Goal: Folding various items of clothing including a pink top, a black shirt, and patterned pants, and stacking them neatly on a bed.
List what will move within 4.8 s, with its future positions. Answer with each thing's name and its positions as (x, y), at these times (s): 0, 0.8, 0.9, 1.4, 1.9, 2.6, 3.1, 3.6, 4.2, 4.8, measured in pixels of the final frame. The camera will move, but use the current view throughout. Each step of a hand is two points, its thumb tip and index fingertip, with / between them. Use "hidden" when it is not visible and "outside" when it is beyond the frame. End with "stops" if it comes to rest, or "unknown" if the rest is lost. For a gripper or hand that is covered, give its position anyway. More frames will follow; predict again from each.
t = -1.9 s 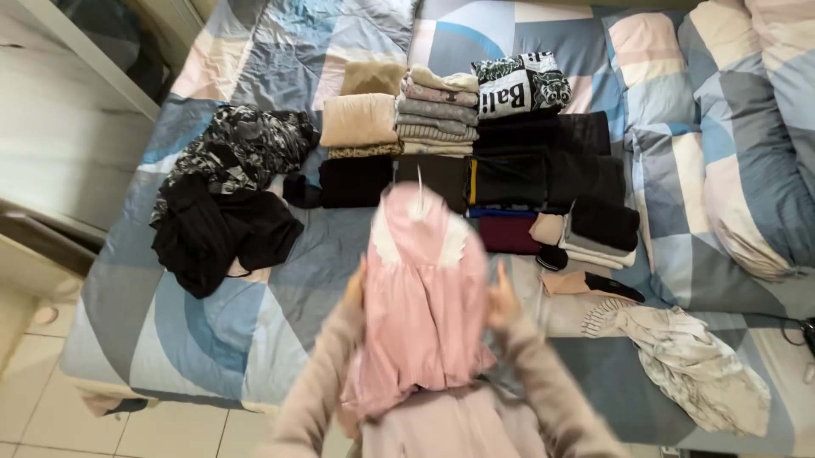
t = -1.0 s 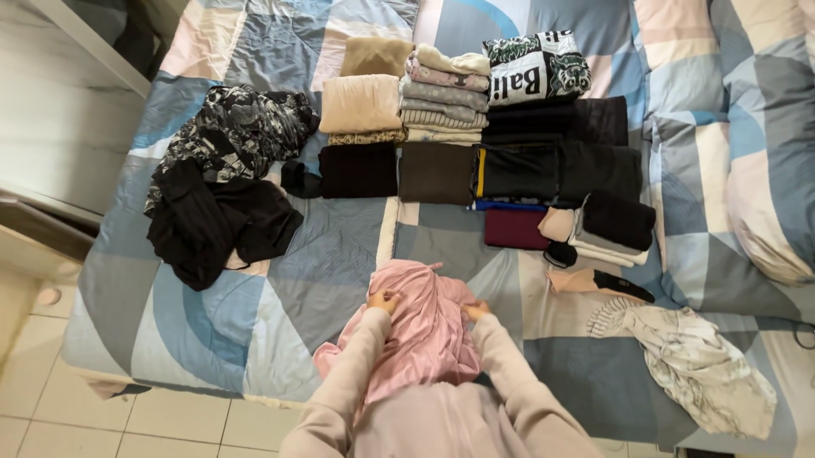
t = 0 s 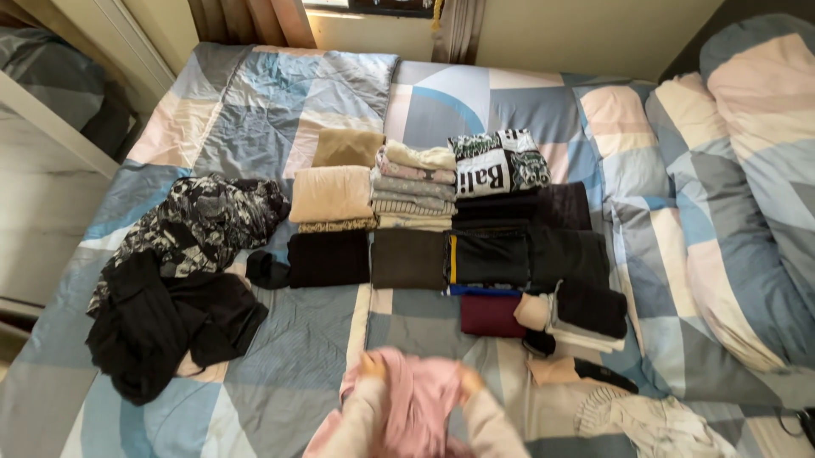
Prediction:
pink camisole top with white lace: (414, 401) (463, 358) (462, 367) (490, 419) (464, 411) outside outside (373, 454) (409, 441) (426, 436)
left hand: (388, 330)/(383, 321) (315, 343)/(298, 351) (286, 341)/(268, 346) (327, 363)/(310, 358) (296, 366)/(296, 362) (191, 354)/(206, 353) (142, 315)/(162, 316) (204, 353)/(204, 354) (153, 350)/(169, 352) (213, 390)/(209, 363)
right hand: (455, 359)/(443, 359) (644, 354)/(633, 353) (671, 354)/(661, 357) (655, 339)/(647, 351) (668, 342)/(660, 348) (577, 420)/(565, 395) (526, 442)/(504, 427) (538, 404)/(532, 400) (661, 405)/(653, 390) (637, 397)/(678, 398)

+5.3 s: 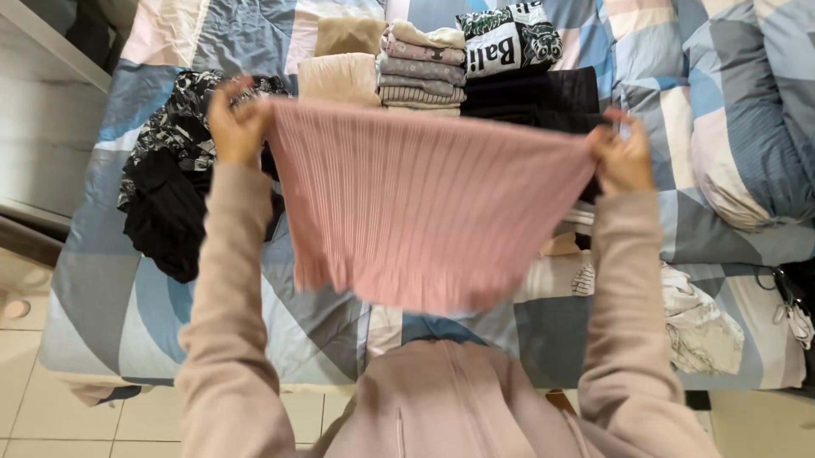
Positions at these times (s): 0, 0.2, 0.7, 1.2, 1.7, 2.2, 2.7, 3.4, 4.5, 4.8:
pink camisole top with white lace: (427, 204) (422, 125) (401, 224) (394, 275) (386, 279) (381, 266) (365, 274) (374, 253) (401, 270) (399, 268)
left hand: (268, 107)/(247, 82) (221, 33)/(203, 10) (285, 289)/(287, 283) (294, 369)/(299, 365) (466, 367)/(462, 357) (467, 355)/(458, 348) (399, 354)/(388, 356) (327, 341)/(311, 336) (407, 351)/(406, 347) (406, 361)/(406, 357)
right hand: (590, 139)/(612, 112) (624, 90)/(662, 56) (518, 283)/(516, 273) (497, 357)/(492, 346) (480, 257)/(495, 250) (455, 208)/(461, 206) (371, 215)/(380, 208) (307, 233)/(313, 215) (428, 220)/(430, 217) (425, 218)/(428, 213)

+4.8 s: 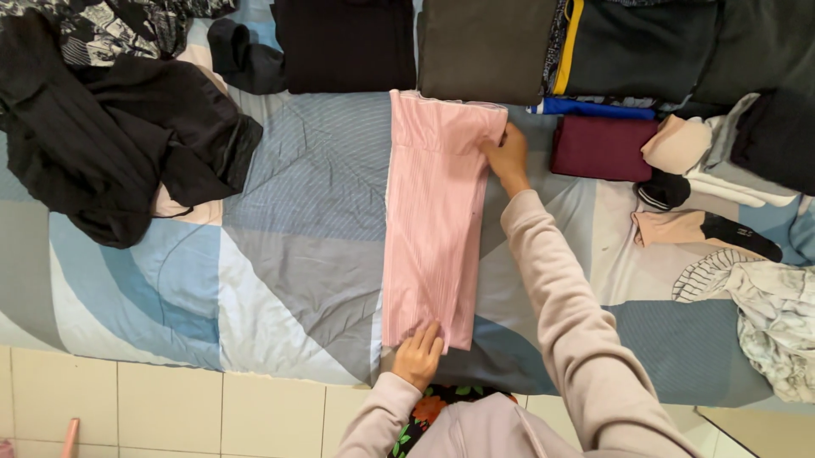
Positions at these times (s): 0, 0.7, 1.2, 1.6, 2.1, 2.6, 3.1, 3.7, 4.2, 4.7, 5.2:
pink camisole top with white lace: (436, 219) (416, 235) (421, 227) (433, 219) (426, 219) (442, 208) (443, 215) (439, 157) (446, 153) (441, 125) outside
left hand: (436, 347)/(436, 343) (342, 359)/(338, 343) (420, 354)/(424, 334) (393, 350)/(398, 326) (388, 306)/(412, 290) (397, 239)/(393, 230) (382, 238)/(390, 215) (400, 175)/(382, 174) (412, 169)/(400, 168) (306, 191)/(283, 189) (278, 242)/(194, 253)
right hand: (481, 139)/(487, 130) (394, 102)/(392, 92) (464, 140)/(471, 126) (457, 273)/(430, 261) (463, 309)/(440, 299) (477, 242)/(474, 230) (502, 228)/(509, 203) (478, 169)/(483, 179) (478, 190)/(475, 195) (473, 144)/(455, 126) outside

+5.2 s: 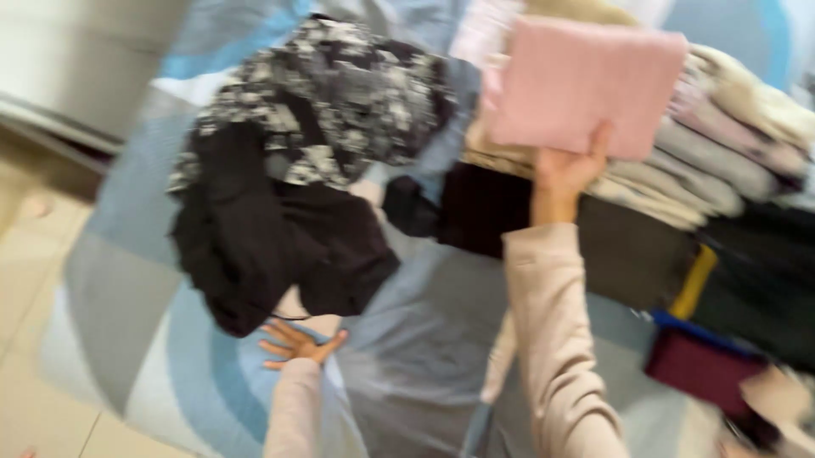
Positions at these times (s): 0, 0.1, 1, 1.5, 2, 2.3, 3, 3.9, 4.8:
pink camisole top with white lace: (586, 87) (535, 110) (547, 97) stops
black button-up shirt: (274, 242) (274, 242) (286, 278) (484, 426) outside outside outside outside outside
left hand: (347, 332)/(272, 317) (350, 334)/(276, 322) (343, 307)/(291, 300) (390, 297)/(362, 272) (429, 334)/(445, 347) (496, 402)/(539, 398) (167, 342)/(227, 297) outside outside
right hand: (610, 125)/(593, 95) (578, 140)/(567, 115) (376, 331)/(374, 310) (642, 447)/(600, 424) outside outside outside outside outside

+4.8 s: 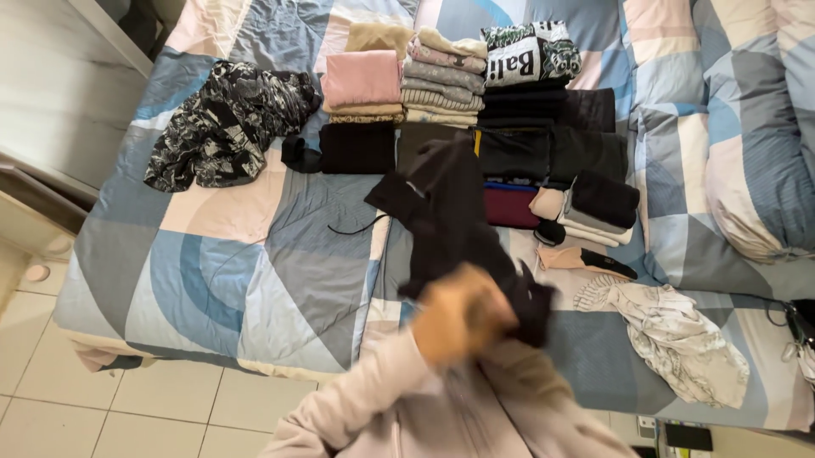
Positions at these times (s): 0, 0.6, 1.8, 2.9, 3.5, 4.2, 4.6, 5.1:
black button-up shirt: (456, 229) (458, 245) (452, 243) (366, 242) (350, 266) (376, 233) (396, 239) (335, 294)
left hand: (496, 313)/(495, 305) (466, 256)/(451, 244) (453, 245)/(447, 245) (249, 171)/(261, 176) (303, 242)/(355, 205) (298, 180)/(278, 160) (399, 236)/(394, 221) (387, 233)/(379, 222)
right hand: (502, 279)/(485, 263) (518, 289)/(497, 269) (463, 177)/(436, 160) (656, 256)/(663, 253) (414, 262)/(391, 205) (442, 194)/(445, 176) (345, 282)/(338, 275) (319, 424)/(295, 429)

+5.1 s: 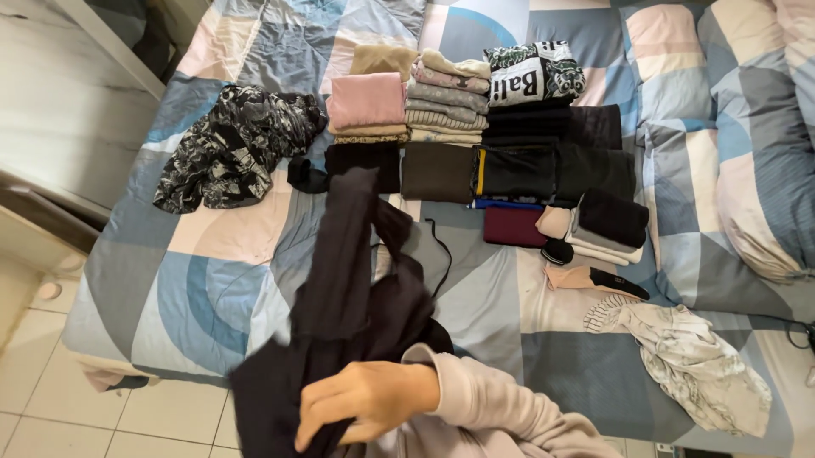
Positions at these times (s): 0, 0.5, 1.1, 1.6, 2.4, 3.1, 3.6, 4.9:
black button-up shirt: (344, 312) (364, 269) (372, 270) (392, 264) (434, 249) (417, 306) (399, 300) (448, 267)
left hand: (394, 251)/(387, 239) (343, 276)/(336, 266) (321, 267)/(315, 260) (198, 277)/(199, 272) (423, 257)/(427, 254) (397, 304)/(414, 267) (368, 288)/(375, 253) (315, 180)/(306, 174)
right hand: (328, 444)/(305, 449) (358, 300)/(361, 283) (387, 247)/(392, 235) (453, 192)/(459, 197) (430, 315)/(409, 288) (422, 286)/(407, 245) (414, 266)/(410, 268) (596, 179)/(609, 170)

